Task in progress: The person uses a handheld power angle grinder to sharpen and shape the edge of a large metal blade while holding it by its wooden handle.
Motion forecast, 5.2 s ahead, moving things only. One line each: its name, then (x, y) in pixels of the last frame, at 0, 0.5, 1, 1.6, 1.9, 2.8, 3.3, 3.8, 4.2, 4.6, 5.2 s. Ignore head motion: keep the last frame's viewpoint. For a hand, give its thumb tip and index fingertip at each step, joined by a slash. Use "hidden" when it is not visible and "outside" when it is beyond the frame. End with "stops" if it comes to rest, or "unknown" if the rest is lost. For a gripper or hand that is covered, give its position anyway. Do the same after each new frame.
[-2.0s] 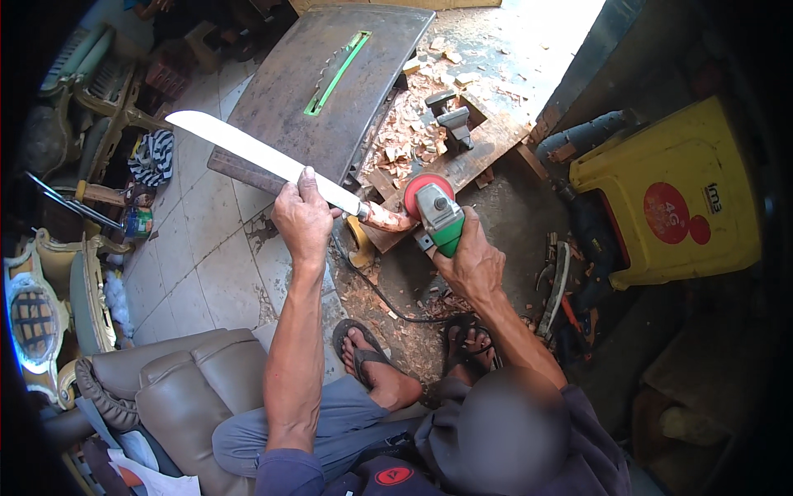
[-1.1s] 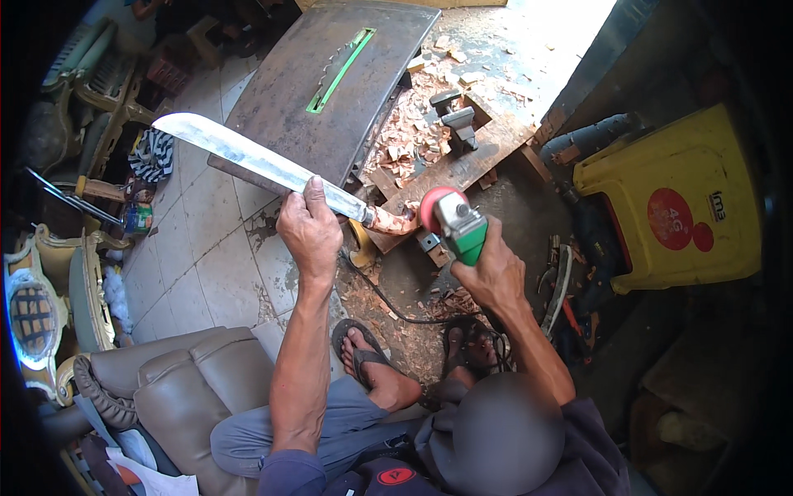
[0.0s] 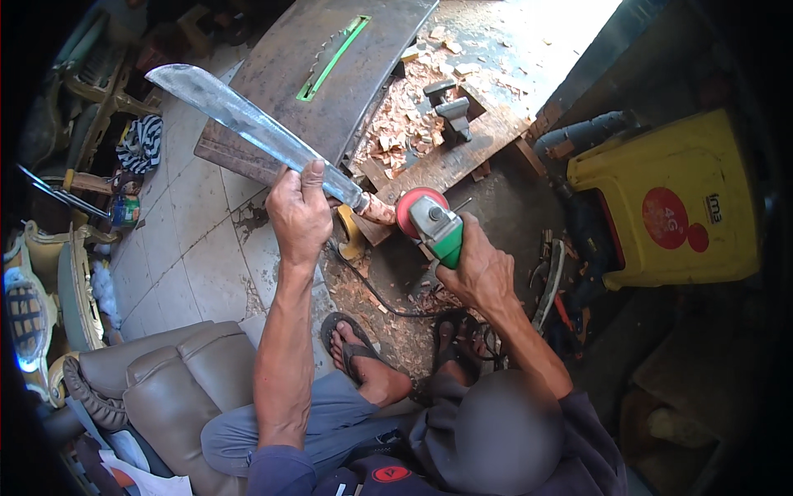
machete with wooden handle: (278, 141) (286, 129) (281, 129) (278, 137) (274, 152) (266, 219) (270, 229) (280, 243) (268, 214) (271, 191) (270, 210)
green angle grinder with red disc: (440, 233) (442, 227) (448, 216) (451, 206) (447, 209) (449, 204) (444, 194) (431, 193) (439, 199) (450, 208) (447, 217)
left hand: (317, 161)/(320, 174) (329, 155)/(328, 167) (337, 165)/(335, 175) (339, 174)/(336, 182) (343, 186)/(339, 188) (338, 215)/(341, 212) (344, 223)/(351, 214) (343, 228)/(353, 219) (328, 211)/(330, 210) (320, 196)/(325, 211) (295, 206)/(311, 211)
right hand: (446, 268)/(467, 217) (446, 261)/(470, 208) (453, 250)/(477, 199) (451, 242)/(476, 197) (449, 240)/(474, 199) (450, 236)/(473, 199) (446, 232)/(469, 189) (448, 220)/(461, 182) (451, 231)/(467, 187) (446, 242)/(473, 200) (440, 248)/(473, 209)

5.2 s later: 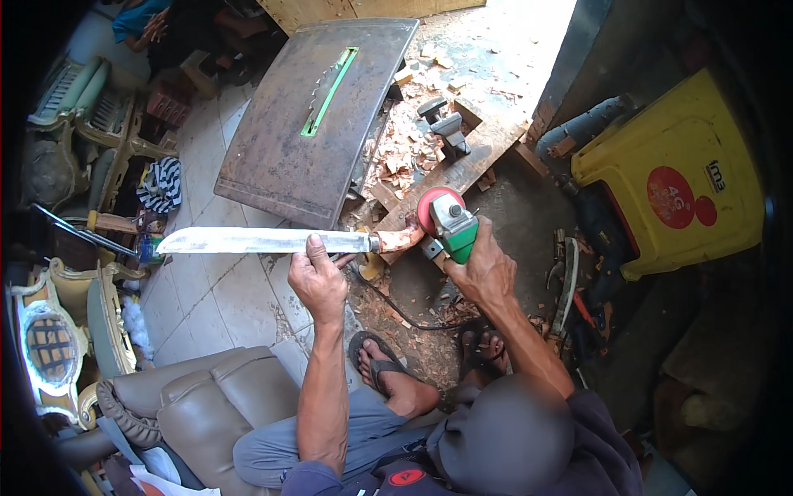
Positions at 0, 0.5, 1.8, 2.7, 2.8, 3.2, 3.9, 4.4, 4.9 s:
machete with wooden handle: (287, 241) (288, 241) (284, 240) (288, 232) (288, 228) (291, 231) (291, 202) (292, 207) (291, 232)
green angle grinder with red disc: (455, 229) (445, 241) (437, 232) (441, 237) (446, 235) (445, 234) (446, 249) (452, 250) (445, 222)
left hand: (309, 235)/(326, 238) (304, 235)/(321, 241) (323, 233)/(337, 242) (311, 224)/(325, 233) (310, 220)/(325, 232) (301, 219)/(314, 224) (301, 192)/(315, 209) (297, 195)/(309, 207) (298, 226)/(309, 228)
right hand: (451, 260)/(478, 219) (448, 273)/(470, 223) (443, 266)/(459, 216) (449, 266)/(467, 217) (450, 267)/(469, 218) (449, 267)/(470, 219) (441, 285)/(469, 235) (447, 283)/(473, 238) (451, 253)/(468, 208)

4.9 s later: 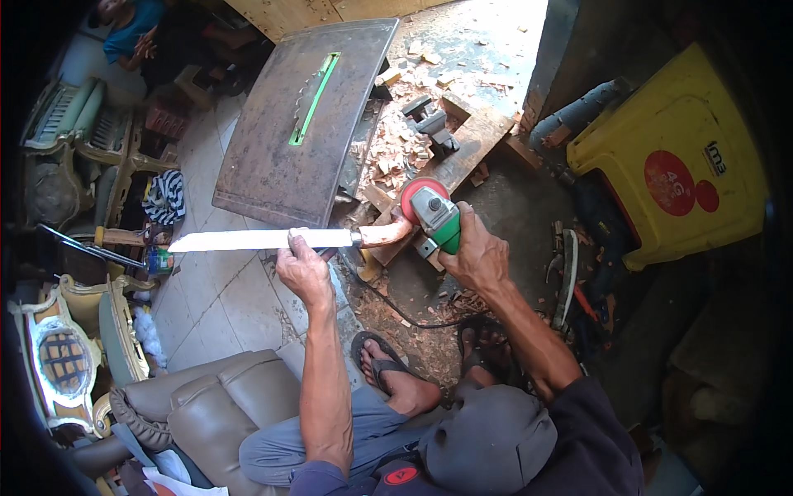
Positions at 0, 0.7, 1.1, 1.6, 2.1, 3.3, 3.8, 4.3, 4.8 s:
machete with wooden handle: (287, 238) (338, 299) (334, 291) (313, 265) (288, 206) (308, 163) (309, 165) (309, 165) (315, 167)
green angle grinder with red disc: (439, 221) (457, 249) (446, 254) (452, 248) (490, 257) (462, 234) (463, 234) (463, 229) (469, 223)
left hand: (293, 232)/(304, 233) (322, 298)/(334, 290) (321, 292)/(328, 286) (302, 260)/(314, 263) (305, 203)/(316, 203) (323, 160)/(331, 171) stops
right hand: (446, 251)/(461, 205) (458, 283)/(480, 236) (452, 288)/(468, 238) (453, 280)/(474, 235) (488, 290)/(510, 241) (457, 266)/(487, 226) (455, 265)/(487, 226) (453, 257)/(485, 221) (455, 253)/(489, 226)

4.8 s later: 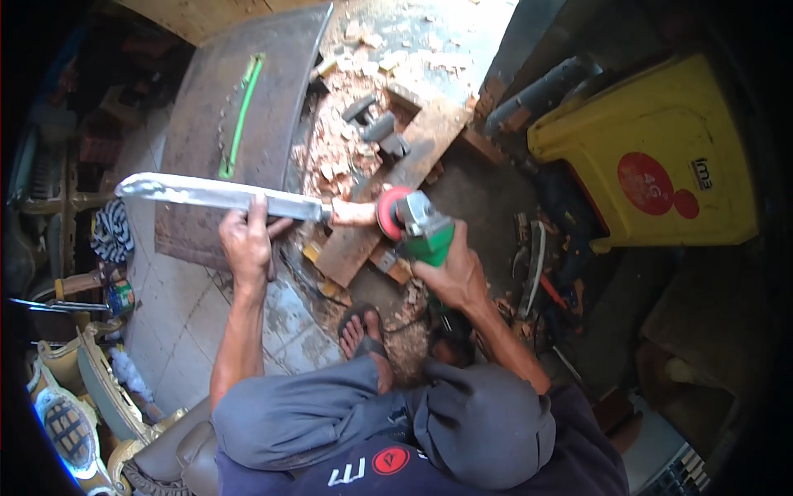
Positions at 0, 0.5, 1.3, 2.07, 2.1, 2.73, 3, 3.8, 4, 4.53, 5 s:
machete with wooden handle: (250, 200) (250, 199) (248, 163) (251, 155) (251, 153) (233, 150) (187, 171) (203, 195) (42, 214) (110, 436) (325, 281)
green angle grinder with red disc: (426, 231) (427, 231) (423, 205) (412, 221) (413, 215) (462, 243) (482, 249) (480, 254) (479, 244) (489, 236) (485, 254)
left hand: (256, 194)/(270, 202) (254, 193)/(270, 202) (268, 163)/(278, 176) (275, 163)/(282, 176) (276, 163)/(282, 175) (227, 132)/(232, 148) (159, 159)/(171, 170) (211, 191)/(191, 187) (57, 189)/(60, 192) unknown
right hand: (416, 266)/(448, 230) (415, 264)/(448, 229) (440, 241)/(447, 189) (426, 254)/(438, 200) (425, 253)/(439, 198) (454, 272)/(485, 229) (461, 276)/(499, 241) (464, 280)/(501, 248) (464, 277)/(502, 241) (477, 269)/(517, 228) (470, 286)/(508, 248)

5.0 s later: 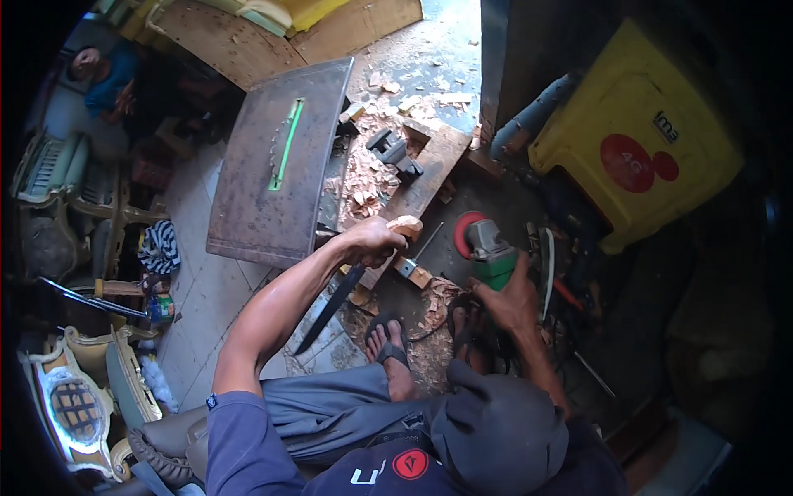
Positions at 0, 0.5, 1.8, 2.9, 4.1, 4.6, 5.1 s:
machete with wooden handle: (351, 280) (392, 235) (317, 276) (325, 269) (317, 283) (304, 292) (291, 301)
green angle grinder with red disc: (491, 255) (471, 253) (448, 244) (448, 239) (441, 242) stops
left hand: (405, 249)/(394, 249) (402, 247)/(389, 230) (396, 246)/(384, 232) (394, 242)/(385, 231) (391, 243)/(385, 233) (392, 243)/(385, 237) (393, 248)/(387, 242)
right hand: (479, 284)/(513, 250) (465, 282)/(491, 247) (446, 271)/(470, 236) (448, 269)/(468, 233) (442, 272)/(464, 229) stops

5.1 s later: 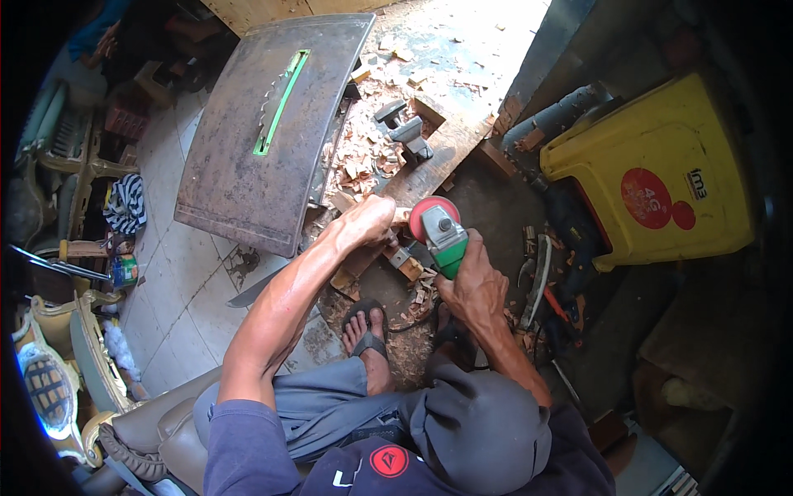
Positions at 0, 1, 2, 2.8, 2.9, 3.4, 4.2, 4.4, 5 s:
machete with wooden handle: (270, 280) (279, 267) (279, 260) (269, 267) (265, 267) (288, 254) (302, 242) (310, 236) (309, 242)
green angle grinder with red disc: (445, 241) (451, 248) (454, 249) (441, 258) (444, 247) (455, 248) (455, 252) (459, 250) (461, 251)
right hand: (439, 274)/(469, 227) (440, 278)/(473, 243) (453, 280)/(479, 245) (447, 288)/(470, 251) (446, 290)/(470, 253) (447, 282)/(476, 249) stops

